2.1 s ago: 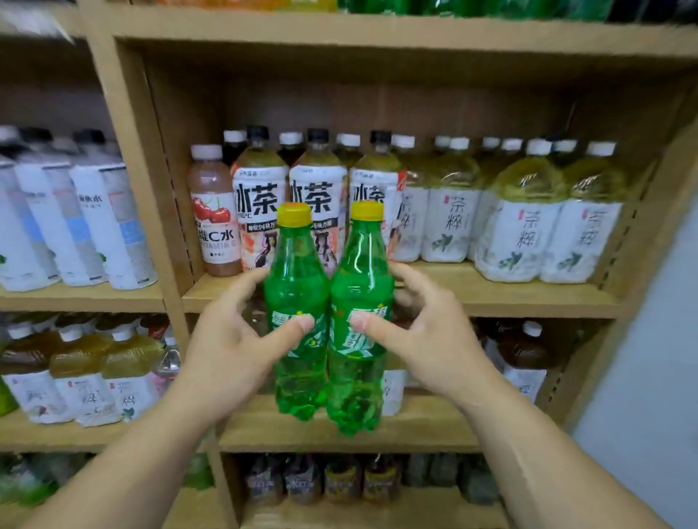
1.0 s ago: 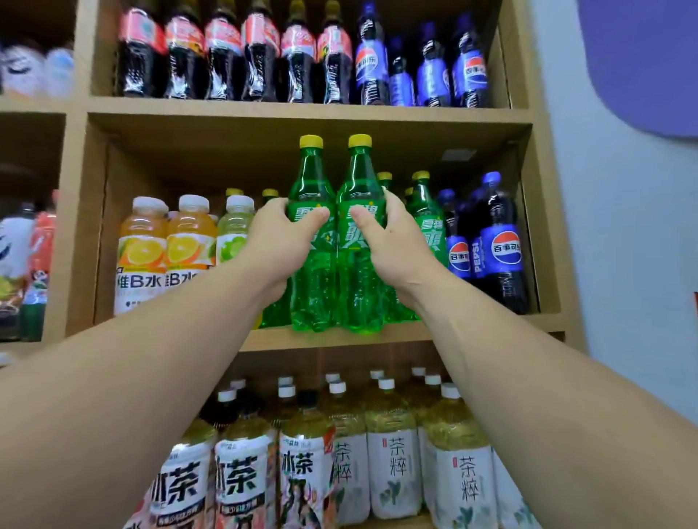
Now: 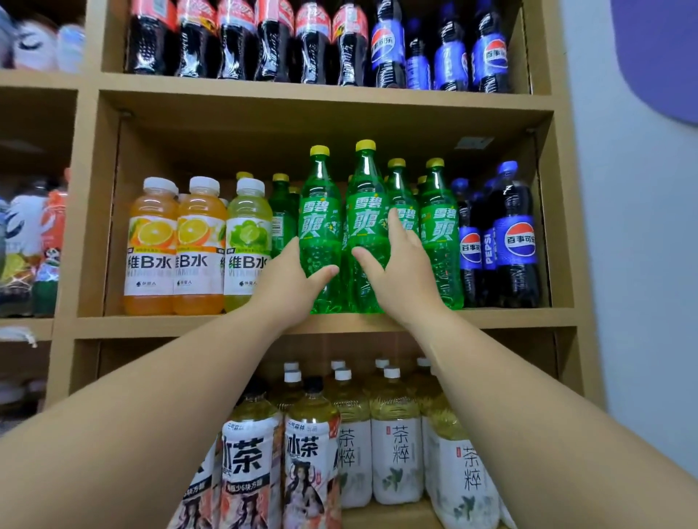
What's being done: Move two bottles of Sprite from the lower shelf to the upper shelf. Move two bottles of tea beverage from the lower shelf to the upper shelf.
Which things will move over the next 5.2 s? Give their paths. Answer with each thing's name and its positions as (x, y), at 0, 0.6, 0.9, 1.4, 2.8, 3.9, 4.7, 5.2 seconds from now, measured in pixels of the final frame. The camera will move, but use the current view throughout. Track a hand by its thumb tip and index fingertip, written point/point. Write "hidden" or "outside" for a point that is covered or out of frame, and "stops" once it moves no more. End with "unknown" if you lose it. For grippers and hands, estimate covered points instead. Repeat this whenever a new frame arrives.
green Sprite bottle with yellow cap: (320, 231) (323, 235) (320, 235) (314, 250) hidden hidden hidden hidden
green Sprite bottle with yellow cap: (366, 227) (362, 232) (359, 232) (356, 249) hidden hidden hidden hidden
left hand: (340, 263)/(305, 237) (336, 296)/(299, 233) (333, 295)/(296, 235) (250, 435)/(235, 385) outside outside outside outside
right hand: (357, 247)/(396, 206) (352, 273)/(377, 225) (352, 272)/(375, 228) (350, 401)/(362, 373) outside outside outside outside

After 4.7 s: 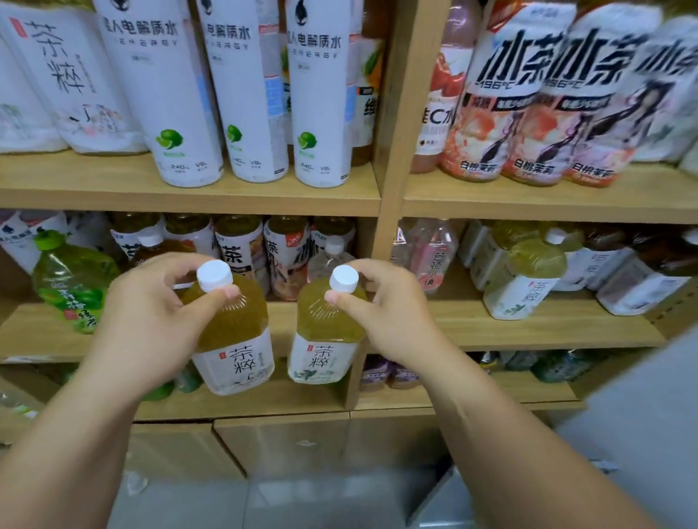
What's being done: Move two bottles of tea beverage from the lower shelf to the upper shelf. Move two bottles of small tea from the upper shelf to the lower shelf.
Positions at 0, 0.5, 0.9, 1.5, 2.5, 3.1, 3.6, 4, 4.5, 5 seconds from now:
amber tea bottle with white floral label: (229, 330) (470, 373) (593, 361) (588, 292) (579, 280) stops
yellow tea bottle with white green-leaf label: (328, 327) (574, 384) outside outside outside outside outside outside stops
black-capped iced tea bottle: (573, 93) (573, 93) (573, 93) (573, 93) (573, 93) (573, 93) (573, 93) (573, 93) (573, 93) (574, 78)
left hand: (233, 286)/(228, 267) (481, 337)/(491, 325) (633, 320)/(627, 311) (625, 263)/(598, 269) outside outside outside outside outside/(696, 6) (586, 126)/(538, 90)
right hand: (328, 291)/(333, 274) (566, 342)/(558, 328) outside outside outside outside outside outside outside (603, 148)/(630, 112)

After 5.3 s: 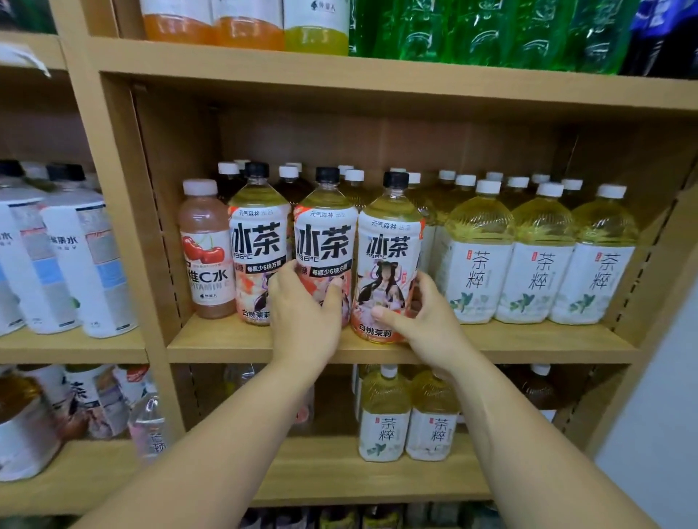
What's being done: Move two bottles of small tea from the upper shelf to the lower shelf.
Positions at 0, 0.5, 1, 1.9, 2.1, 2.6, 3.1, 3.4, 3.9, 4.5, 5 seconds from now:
black-capped iced tea bottle: (325, 245) (332, 248) (247, 328) (23, 443) (58, 435) (55, 433) (57, 424) (44, 424) (48, 421) stops
black-capped iced tea bottle: (387, 260) (407, 268) (407, 278) (163, 433) (161, 457) (131, 461) (105, 451) (118, 429) (119, 429) (125, 415) (103, 417)
left hand: (332, 278)/(295, 258) (349, 276)/(317, 260) (263, 376)/(225, 319) (21, 477)/(4, 442) (56, 471)/(41, 433) (59, 461)/(45, 432) (26, 480)/(24, 447) (21, 484)/(18, 438) (22, 482)/(34, 448) (31, 466)/(37, 436) outside
right hand: (368, 311)/(394, 273) (394, 323)/(409, 282) (373, 336)/(407, 301) (108, 503)/(157, 443) outside/(154, 473) outside/(129, 474) (55, 505)/(106, 461) (67, 477)/(121, 446) (73, 477)/(121, 453) (104, 455)/(105, 465) (117, 426)/(167, 388)

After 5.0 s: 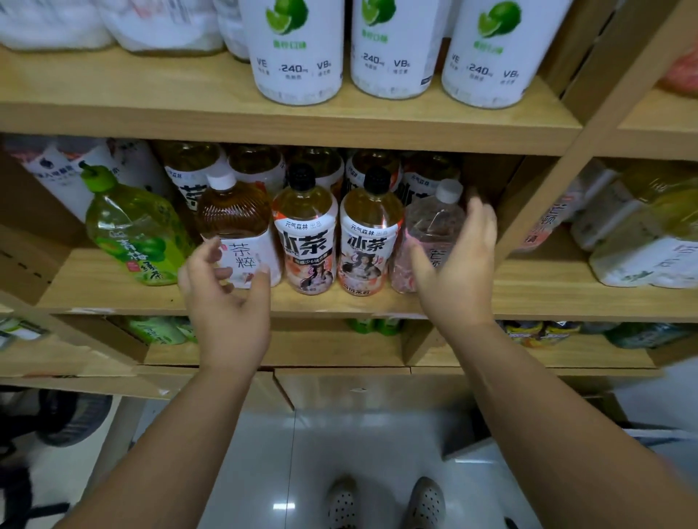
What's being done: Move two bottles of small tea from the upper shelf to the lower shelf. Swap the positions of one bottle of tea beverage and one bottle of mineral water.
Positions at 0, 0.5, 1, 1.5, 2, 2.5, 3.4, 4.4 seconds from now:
dark brown tea bottle with white label: (239, 231) (243, 230) (236, 240) (230, 267) (337, 299) (533, 317) (597, 294) outside
clear water bottle with pink label: (430, 237) (426, 247) (422, 267) (423, 273) (513, 328) (660, 303) (568, 236) (569, 239)
left hand: (261, 265)/(217, 237) (257, 237)/(205, 186) (242, 247)/(192, 199) (243, 278)/(195, 230) (352, 322)/(320, 251) (559, 342)/(527, 267) (621, 318)/(574, 242) outside
right hand: (414, 243)/(463, 201) (417, 252)/(481, 198) (401, 279)/(447, 224) (405, 295)/(432, 236) (502, 342)/(522, 275) (640, 317)/(661, 260) (563, 255)/(578, 188) outside

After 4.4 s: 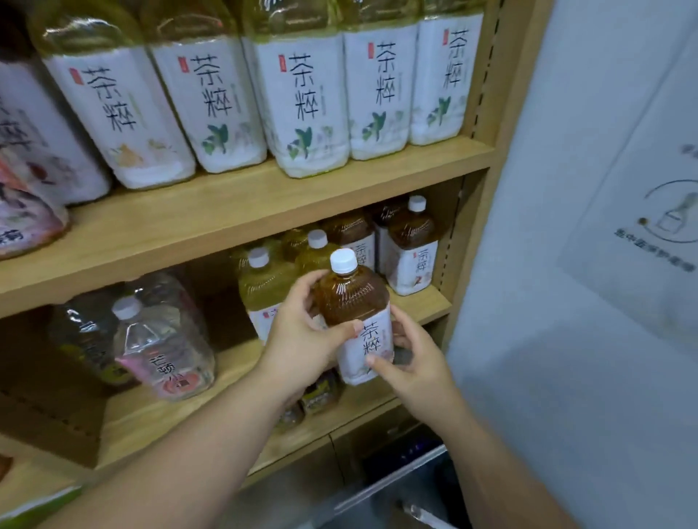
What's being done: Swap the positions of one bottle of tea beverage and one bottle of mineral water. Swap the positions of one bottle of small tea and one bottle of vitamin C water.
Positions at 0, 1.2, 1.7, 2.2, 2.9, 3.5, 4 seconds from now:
black-capped iced tea bottle: (22, 207) (22, 207) (22, 207) (22, 207) (22, 207) outside (80, 113)
dark brown tea bottle with white label: (356, 319) (380, 268) (370, 259) (360, 256) stops
yellow tea bottle with white green-leaf label: (267, 294) (273, 299) (275, 299) (272, 314) stops
left hand: (360, 328)/(334, 274) (284, 309)/(254, 299) (275, 295)/(245, 281) (259, 334)/(235, 314) outside outside outside
right hand: (364, 356)/(383, 304) (373, 301)/(409, 263) (362, 291)/(398, 258) (343, 320)/(368, 293) outside outside (45, 188)/(85, 109)

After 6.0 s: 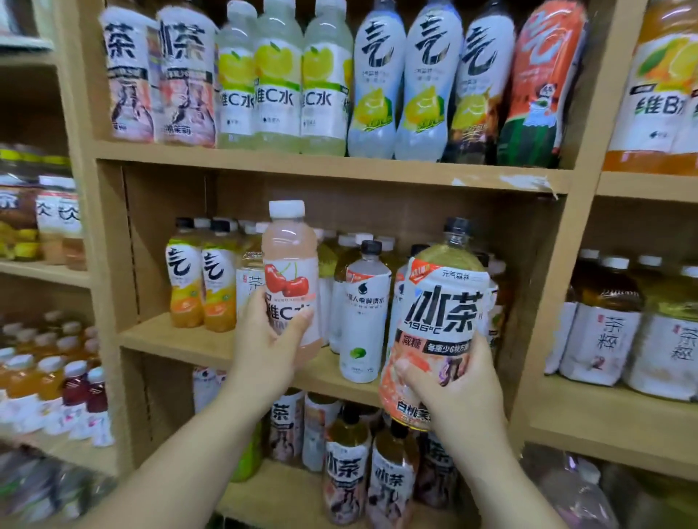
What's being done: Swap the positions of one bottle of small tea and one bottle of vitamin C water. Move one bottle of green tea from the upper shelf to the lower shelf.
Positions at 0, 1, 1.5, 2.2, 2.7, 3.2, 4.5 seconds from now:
black-capped iced tea bottle: (392, 480) (392, 480) (392, 480) (390, 468) (428, 484) (440, 481) (384, 464)
black-capped iced tea bottle: (436, 327) (359, 418) (271, 474) (300, 452) (335, 460) (347, 457) (330, 447)
pink cherry vitamin C water bottle: (290, 284) (308, 312) stops
left hand: (308, 304)/(298, 281) (314, 426)/(298, 373) (279, 502)/(268, 445) (308, 471)/(297, 433) (342, 481)/(330, 440) (353, 479)/(339, 445) (214, 448)/(205, 414)
right hand: (395, 370)/(432, 331) (321, 476)/(365, 412) outside/(293, 466) (373, 483)/(406, 466) (413, 498)/(452, 480) (434, 499)/(449, 521) (272, 461)/(275, 457)

